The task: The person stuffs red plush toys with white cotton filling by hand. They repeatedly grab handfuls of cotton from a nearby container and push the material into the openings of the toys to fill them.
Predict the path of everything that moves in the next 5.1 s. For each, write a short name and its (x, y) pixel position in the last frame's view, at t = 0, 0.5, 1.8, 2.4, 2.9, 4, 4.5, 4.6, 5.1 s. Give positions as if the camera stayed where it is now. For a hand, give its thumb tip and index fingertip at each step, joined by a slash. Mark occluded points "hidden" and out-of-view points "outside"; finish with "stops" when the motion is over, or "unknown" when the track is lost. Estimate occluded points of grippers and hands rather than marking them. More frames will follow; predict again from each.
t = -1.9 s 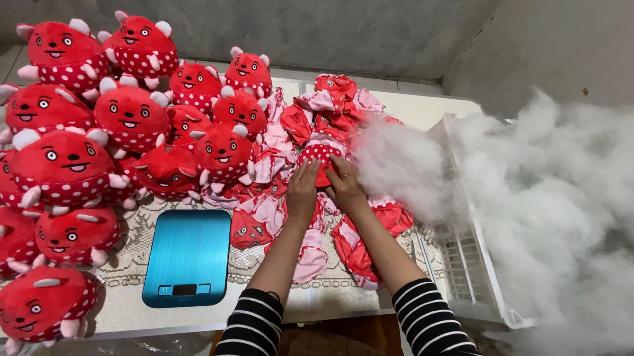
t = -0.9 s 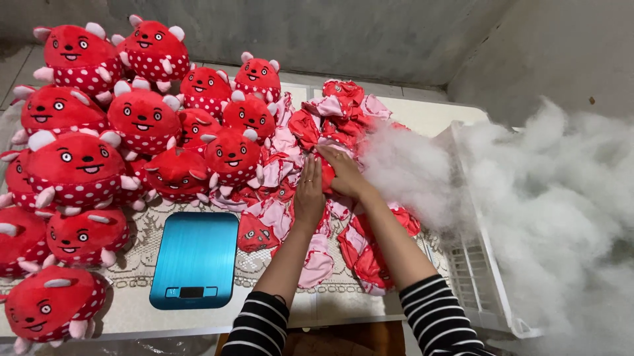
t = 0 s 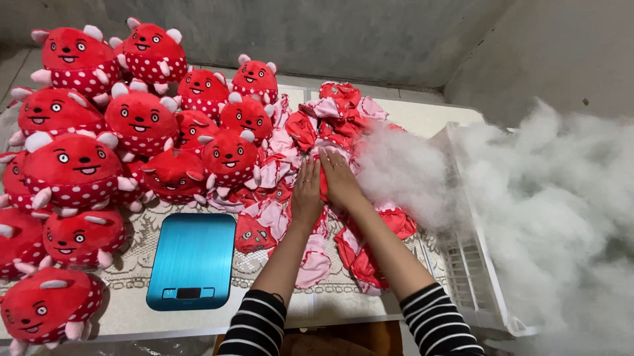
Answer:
right hand: (329, 187)/(320, 149) (324, 167)/(317, 159) (336, 181)/(325, 170) (327, 186)/(328, 176) (332, 180)/(334, 186) (329, 177)/(316, 149) (330, 186)/(315, 147) (333, 190)/(317, 152) (319, 167)/(314, 149)

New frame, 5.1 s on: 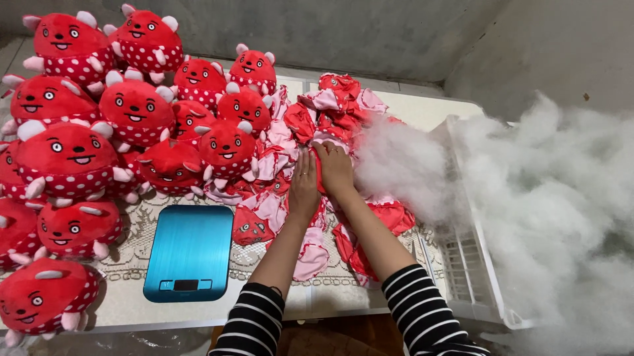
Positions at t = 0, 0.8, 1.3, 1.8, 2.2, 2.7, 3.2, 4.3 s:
small tuft of white cotton: hidden hidden hidden hidden hidden (371, 181) (367, 176) (349, 167)
left hand: (310, 180)/(314, 153) (314, 180)/(315, 153) (320, 181)/(320, 168) (323, 189)/(322, 169) (328, 189)/(330, 162) (363, 178)/(374, 160) (360, 172)/(371, 155) (342, 159)/(341, 161)
right hand: (317, 161)/(312, 142) (333, 180)/(323, 162) (323, 183)/(318, 165) (330, 179)/(323, 167) (340, 181)/(336, 159) (371, 185)/(373, 166) (368, 165)/(366, 157) (391, 164)/(392, 166)

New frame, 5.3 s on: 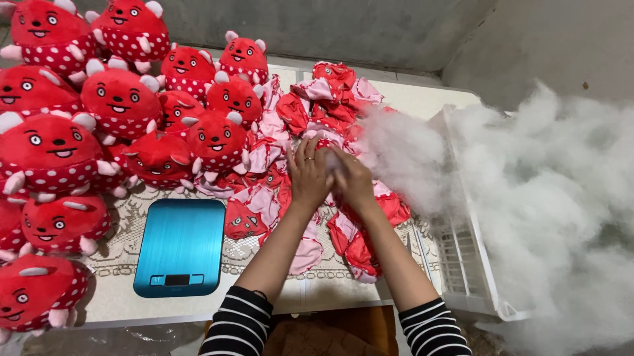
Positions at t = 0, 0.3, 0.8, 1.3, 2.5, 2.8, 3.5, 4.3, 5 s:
left hand: (333, 172)/(327, 149) (325, 175)/(321, 146) (320, 161)/(316, 140) (319, 165)/(318, 146) (323, 170)/(324, 151) (323, 180)/(324, 144) (318, 171)/(326, 152) (313, 171)/(313, 146) (310, 167)/(312, 146)
right hand: (337, 170)/(331, 147) (337, 162)/(330, 151) (327, 170)/(331, 168) (320, 145)/(316, 139) (325, 150)/(318, 134) (327, 164)/(325, 137) (332, 154)/(331, 136) (324, 168)/(315, 141) (318, 169)/(304, 130)

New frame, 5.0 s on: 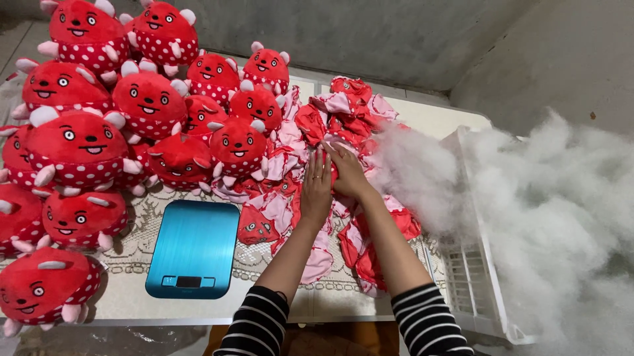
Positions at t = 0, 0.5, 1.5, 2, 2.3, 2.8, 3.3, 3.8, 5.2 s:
left hand: (324, 177)/(328, 156) (323, 178)/(326, 159) (327, 180)/(324, 159) (330, 184)/(333, 163) (328, 181)/(334, 170) (331, 182)/(330, 179) (338, 184)/(334, 175) (325, 182)/(333, 166) (318, 181)/(322, 157)
right hand: (331, 179)/(321, 141) (333, 161)/(323, 144) (342, 187)/(342, 164) (338, 181)/(334, 172) (340, 182)/(335, 174) (337, 182)/(338, 164) (342, 183)/(338, 173) (337, 180)/(336, 171) (341, 178)/(323, 150)

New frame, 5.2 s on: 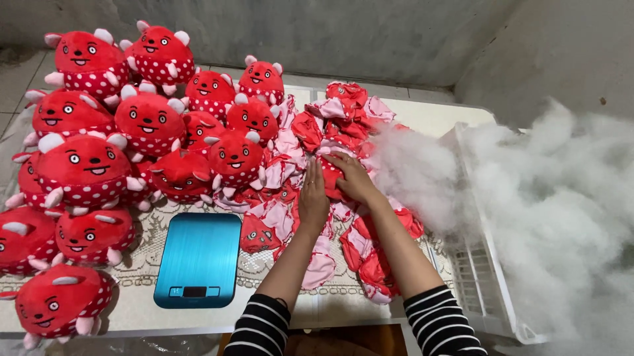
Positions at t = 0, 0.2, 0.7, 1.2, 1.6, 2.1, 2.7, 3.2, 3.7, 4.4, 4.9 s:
left hand: (318, 185)/(319, 161) (319, 188)/(323, 165) (321, 188)/(328, 162) (323, 188)/(330, 164) (324, 189)/(331, 166) (322, 188)/(321, 163) (334, 187)/(335, 165) (337, 188)/(341, 171) (329, 188)/(332, 184) (331, 184)/(334, 179) (337, 193)/(337, 177)
right hand: (340, 180)/(321, 154) (336, 184)/(322, 149) (341, 187)/(325, 151) (343, 182)/(326, 150) (346, 173)/(332, 154) (331, 194)/(337, 160) (344, 185)/(338, 168) (347, 184)/(342, 175) (340, 191)/(335, 175) (337, 189)/(333, 174) (346, 187)/(340, 177)

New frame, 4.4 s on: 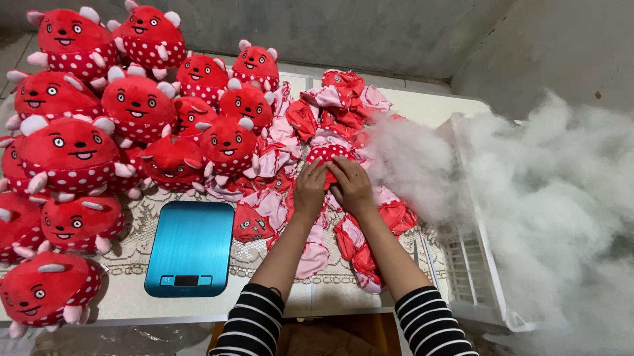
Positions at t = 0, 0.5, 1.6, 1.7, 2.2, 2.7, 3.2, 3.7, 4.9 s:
left hand: (325, 173)/(328, 168) (332, 183)/(331, 166) (333, 182)/(334, 165) (327, 175)/(328, 167) (325, 173)/(322, 176) (322, 170)/(322, 174) (328, 172)/(324, 176) (324, 173)/(329, 167) (371, 184)/(382, 160)
right hand: (331, 178)/(327, 163) (341, 176)/(335, 166) (336, 177)/(336, 169) (331, 176)/(331, 168) (336, 175)/(328, 166) (330, 180)/(327, 170) (338, 176)/(332, 171) (337, 174)/(330, 165) (376, 178)/(377, 171)

